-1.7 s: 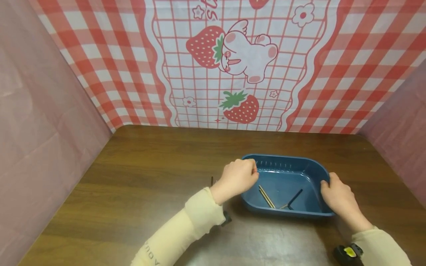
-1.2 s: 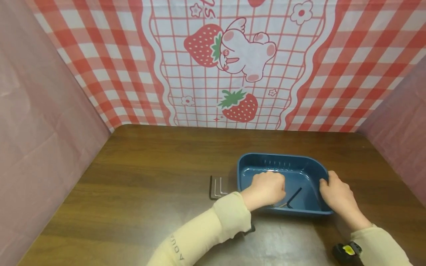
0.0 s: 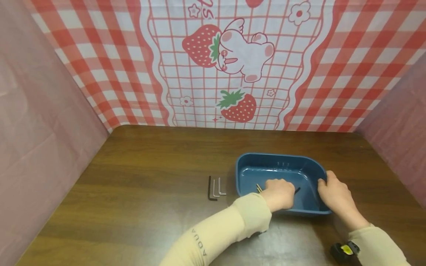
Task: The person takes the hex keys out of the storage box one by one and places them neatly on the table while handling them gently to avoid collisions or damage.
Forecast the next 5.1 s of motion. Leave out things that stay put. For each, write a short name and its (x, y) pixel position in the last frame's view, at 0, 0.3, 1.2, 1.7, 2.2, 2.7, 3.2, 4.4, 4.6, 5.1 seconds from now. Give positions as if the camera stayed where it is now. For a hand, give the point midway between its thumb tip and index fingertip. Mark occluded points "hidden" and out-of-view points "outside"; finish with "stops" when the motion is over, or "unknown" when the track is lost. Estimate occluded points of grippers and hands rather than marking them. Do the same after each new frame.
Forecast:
black hex key: (297, 190) (297, 192) (296, 193) (297, 193) (296, 191) (292, 194) (287, 190) (274, 176) (268, 170) (247, 157)
left hand: (293, 198) (292, 198) (291, 198) (291, 194) (291, 193) (287, 194) (278, 191) (267, 175) (262, 173) (241, 161)

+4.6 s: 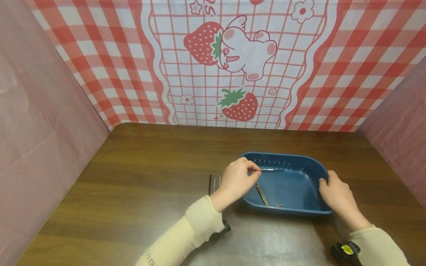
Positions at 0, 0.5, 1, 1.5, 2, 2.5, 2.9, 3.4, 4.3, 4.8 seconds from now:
black hex key: (270, 170) (248, 156) (220, 159) (207, 165) (202, 179) (202, 183) (201, 181) (201, 182) (200, 188) (200, 188)
left hand: (264, 172) (242, 160) (218, 163) (206, 173) (201, 187) (202, 188) (204, 189) (203, 190) (240, 177) (266, 180)

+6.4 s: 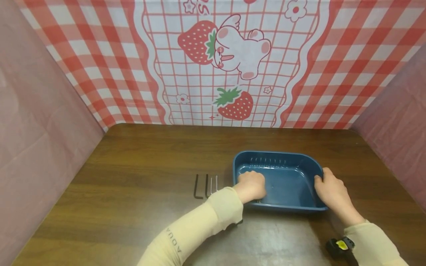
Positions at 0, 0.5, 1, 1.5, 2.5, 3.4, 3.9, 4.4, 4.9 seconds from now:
long gold hex key: hidden hidden (266, 179) (271, 183) (266, 177) (250, 171) (230, 171) (205, 178) (190, 187)
left hand: (264, 191) (265, 191) (267, 189) (269, 191) (268, 183) (255, 174) (234, 173) (209, 180) (194, 187)

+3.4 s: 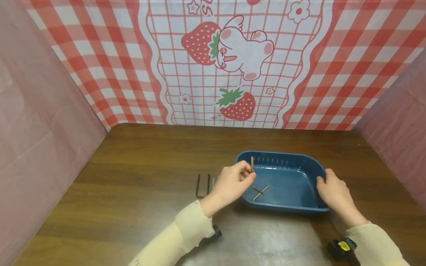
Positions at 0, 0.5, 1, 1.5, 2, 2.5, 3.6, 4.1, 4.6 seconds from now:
long gold hex key: (252, 171) (234, 171) (208, 179) (193, 188) (191, 190) (190, 190) (193, 190) (197, 192) (197, 192)
left hand: (257, 175) (237, 173) (211, 180) (196, 187) (194, 192) (194, 186) (194, 186) (212, 175) (249, 169)

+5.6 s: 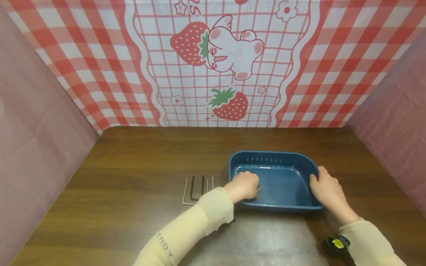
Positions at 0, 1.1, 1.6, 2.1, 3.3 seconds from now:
gold hex key: (259, 189) (260, 173) (244, 164) (209, 165) (171, 190)
left hand: (258, 195) (256, 182) (243, 173) (212, 174) (175, 190)

